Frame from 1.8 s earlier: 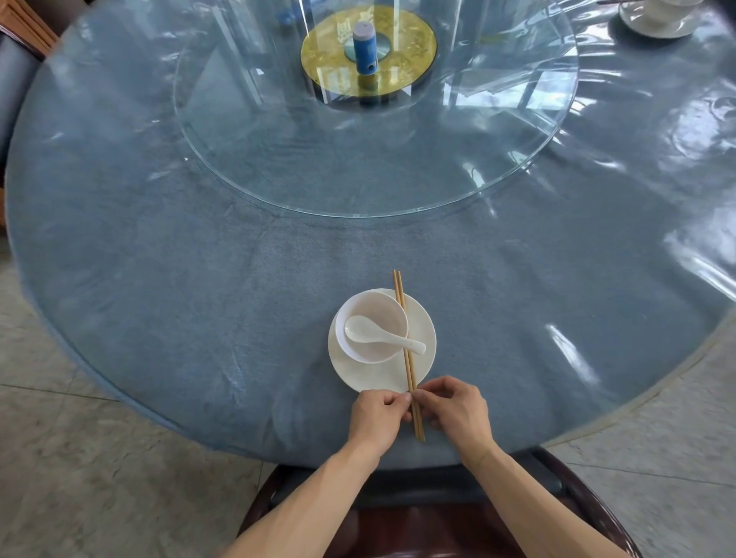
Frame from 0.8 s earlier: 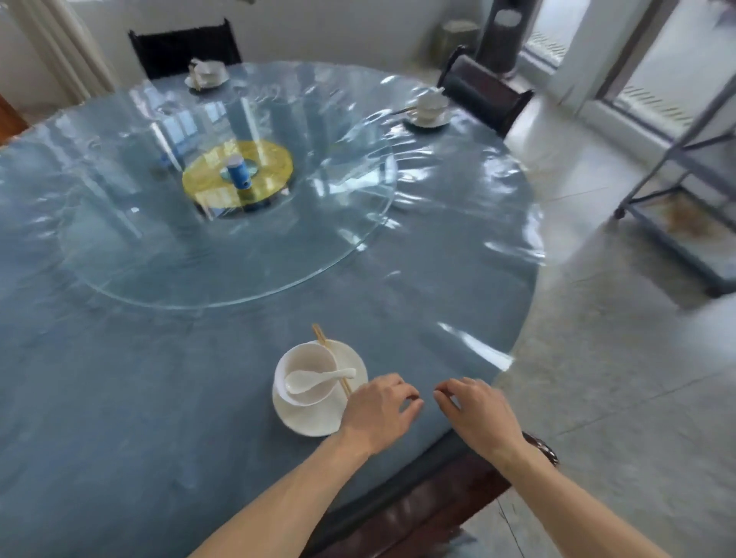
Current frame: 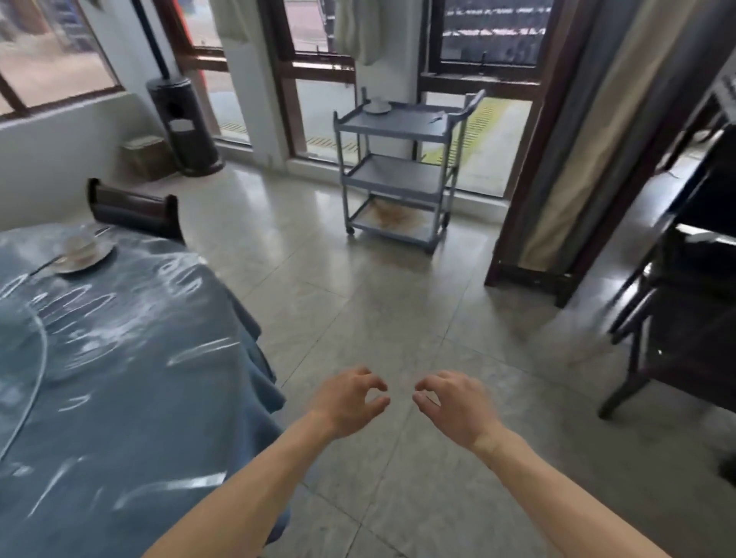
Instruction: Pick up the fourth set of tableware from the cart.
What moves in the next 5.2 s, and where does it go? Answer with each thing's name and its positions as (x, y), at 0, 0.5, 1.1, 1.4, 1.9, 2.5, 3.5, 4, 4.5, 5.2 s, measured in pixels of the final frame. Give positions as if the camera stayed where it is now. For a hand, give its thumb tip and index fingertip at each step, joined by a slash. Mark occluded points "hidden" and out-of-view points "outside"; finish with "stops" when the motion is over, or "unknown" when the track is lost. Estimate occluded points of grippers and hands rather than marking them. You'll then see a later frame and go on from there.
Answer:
left hand: (391, 392)/(387, 383) (390, 307)/(387, 303) (362, 225)/(361, 225) (365, 196)/(363, 197) (366, 168)/(364, 171) (353, 143)/(354, 147) (370, 107)/(370, 112) (373, 105)/(372, 109) (368, 106)/(364, 108) (367, 111)/(365, 109)
right hand: (415, 387)/(416, 382) (409, 303)/(412, 302) (376, 219)/(381, 218) (375, 192)/(378, 192) (373, 167)/(373, 170) (362, 140)/(363, 145) (379, 106)/(379, 109) (385, 103)/(386, 105) (385, 107)/(390, 110) (388, 114)/(391, 111)

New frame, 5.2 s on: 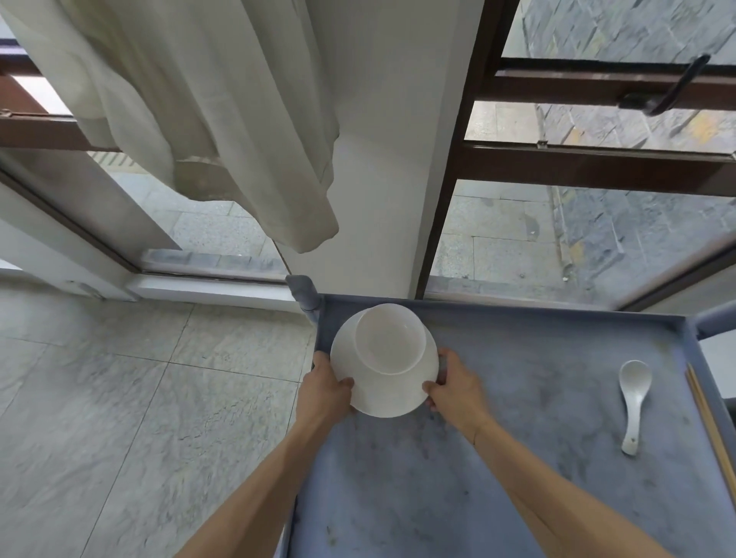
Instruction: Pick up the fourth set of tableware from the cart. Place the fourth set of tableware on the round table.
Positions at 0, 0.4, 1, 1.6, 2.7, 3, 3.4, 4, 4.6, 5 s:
white plate: (384, 364) (430, 373) (547, 404) (556, 405) (547, 403) (544, 404) (566, 405) (707, 540) outside hidden
white bowl: (389, 341) (437, 347) (561, 377) (567, 379) (563, 379) (560, 380) (585, 380) outside outside hidden
white soup spoon: (634, 403) (634, 403) (634, 403) (634, 392) (701, 438) (675, 434) (712, 429) outside hidden hidden
pair of wooden chopsticks: (714, 437) (714, 437) (714, 437) (714, 437) (717, 463) (692, 452) (700, 463) outside outside hidden
left hand: (345, 380)/(333, 369) (389, 390)/(383, 365) (493, 410)/(489, 389) (511, 412)/(508, 392) (501, 401)/(499, 381) (496, 401)/(494, 382) (513, 401)/(514, 380) (628, 496)/(641, 476) outside outside
right hand: (432, 386)/(433, 356) (486, 407)/(485, 369) (617, 430)/(619, 408) (632, 406)/(643, 410) (732, 479)/(735, 481) (691, 463)/(706, 462) (697, 445)/(680, 455) outside outside unknown

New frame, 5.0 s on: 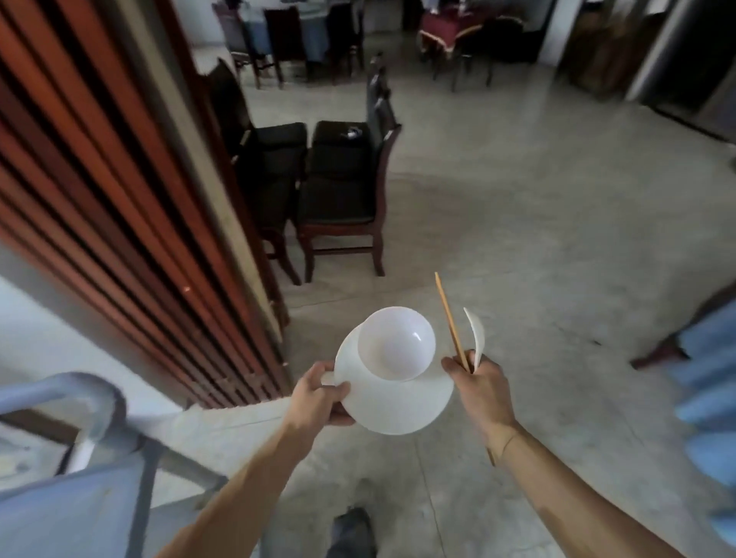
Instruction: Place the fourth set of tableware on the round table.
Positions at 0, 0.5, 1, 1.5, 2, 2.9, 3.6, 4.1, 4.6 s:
white plate: (394, 376) (476, 309) (546, 273) (629, 228) (664, 190) (735, 132) outside outside outside
white bowl: (396, 343) (490, 288) (563, 257) (646, 214) (681, 179) outside outside outside outside
white soup spoon: (476, 338) (561, 303) (635, 276) (721, 225) outside outside outside outside outside
pair of wooden chopsticks: (465, 366) (540, 320) (606, 290) (694, 237) (722, 195) outside outside outside outside
left hand: (350, 386)/(349, 372) (434, 299)/(438, 289) (508, 256)/(517, 250) (588, 215)/(596, 211) (630, 178)/(638, 174) (705, 125)/(710, 122) outside outside outside
right hand: (448, 357)/(453, 372) (526, 315)/(524, 331) (597, 287)/(591, 294) (678, 238)/(672, 249) (709, 196)/(704, 203) outside outside outside outside

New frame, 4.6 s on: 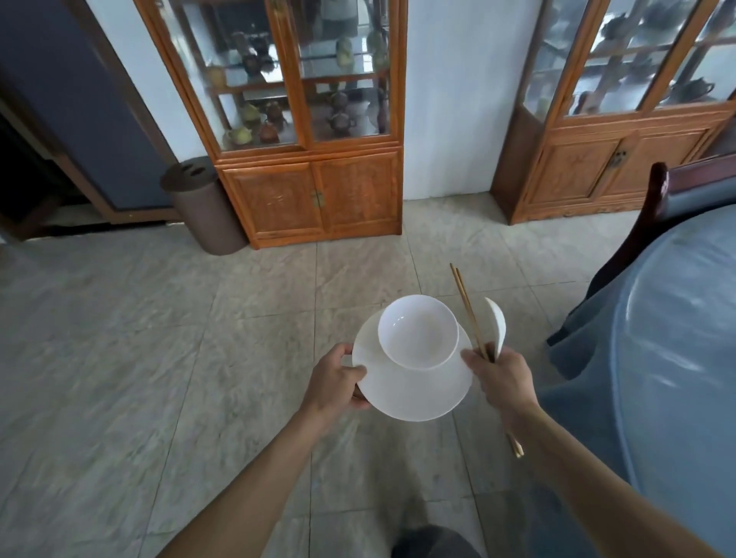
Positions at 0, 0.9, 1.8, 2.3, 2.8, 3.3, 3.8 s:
white plate: (413, 362) (456, 196) (569, 128) (652, 110) (733, 106) outside outside
white bowl: (417, 333) (467, 181) (581, 115) (670, 98) outside outside outside
white soup spoon: (498, 327) (520, 188) (633, 121) (722, 104) outside outside outside
pair of wooden chopsticks: (485, 358) (504, 205) (614, 135) (699, 116) outside outside outside
left hand: (362, 365)/(365, 349) (423, 189)/(427, 184) (542, 120)/(547, 116) (623, 104)/(628, 101) (709, 95)/(718, 94) outside outside
right hand: (467, 347)/(469, 363) (492, 200)/(492, 212) (607, 127)/(603, 140) (688, 112)/(683, 118) outside outside outside

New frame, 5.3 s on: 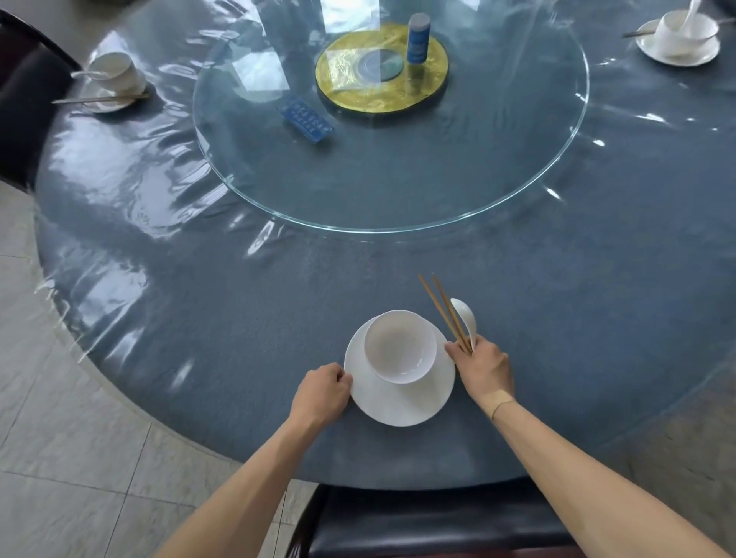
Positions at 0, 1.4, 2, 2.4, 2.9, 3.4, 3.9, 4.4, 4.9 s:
white bowl: (400, 346) (399, 341) (388, 355) stops
white soup spoon: (466, 322) (483, 337) (463, 321) (483, 329) (472, 371) (479, 402) (483, 381) (480, 369) (473, 367)
pair of wooden chopsticks: (468, 351) (477, 364) (465, 348) (482, 358) (459, 412) (455, 422) (453, 400) (449, 392) (443, 390)
left hand: (343, 377)/(339, 392) (354, 346)/(356, 352) (350, 383)/(353, 383) (349, 372)/(343, 374) (446, 408)/(462, 421) (451, 404)/(459, 416) (451, 396)/(464, 407) (442, 393)/(450, 393) (438, 387)/(446, 389)
right hand: (449, 341)/(455, 355) (462, 366)/(461, 358) (452, 343)/(450, 343) (462, 343)/(461, 349) (452, 388)/(444, 366) (458, 418)/(446, 398) (453, 411)/(452, 406) (447, 400)/(452, 394) (444, 395)/(446, 389)

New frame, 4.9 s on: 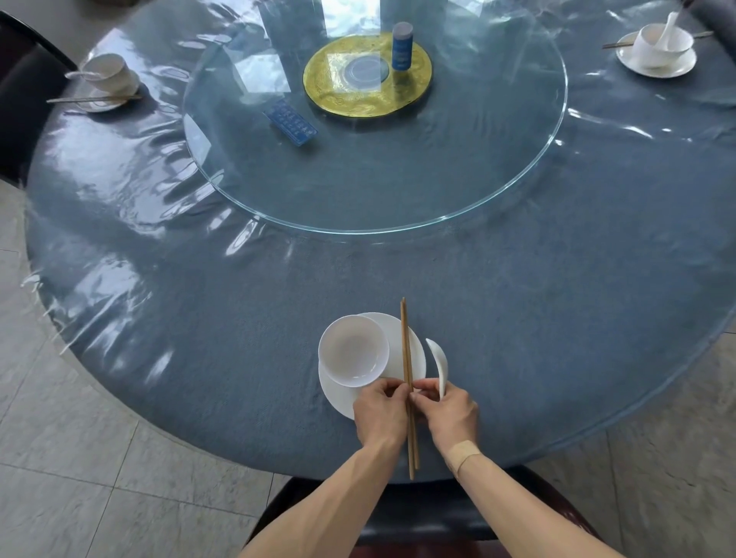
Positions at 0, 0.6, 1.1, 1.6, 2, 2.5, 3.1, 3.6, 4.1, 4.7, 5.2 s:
white plate: (371, 366) (371, 366) (371, 366) (371, 366) (371, 366) (371, 366) (372, 368) (379, 372) (389, 378) stops
white bowl: (353, 351) (353, 351) (353, 351) (353, 351) (353, 351) (353, 351) (355, 350) (362, 353) (373, 359) stops
white soup spoon: (439, 366) (439, 366) (389, 351) (355, 372) (353, 369) (357, 359) (357, 361) (363, 366) (374, 371) stops
pair of wooden chopsticks: (408, 388) (406, 385) (403, 384) (403, 384) (403, 384) (403, 384) (405, 384) (411, 389) (423, 395) stops
left hand: (404, 384)/(410, 386) (397, 385)/(403, 388) (391, 406)/(402, 424) (355, 402)/(362, 421) (352, 394)/(353, 418) (309, 381)/(308, 391) (324, 376)/(321, 357) (330, 380)/(329, 360) (340, 384)/(338, 363) (343, 413)/(332, 406) (422, 463)/(419, 479)
right hand: (410, 392)/(412, 386) (413, 388)/(413, 384) (380, 357)/(362, 386) (355, 384)/(359, 408) (355, 382)/(359, 406) (432, 364)/(432, 362) (421, 376)/(417, 349) (427, 381)/(424, 357) (437, 386)/(435, 362) (433, 409)/(444, 414) (425, 428)/(429, 438)

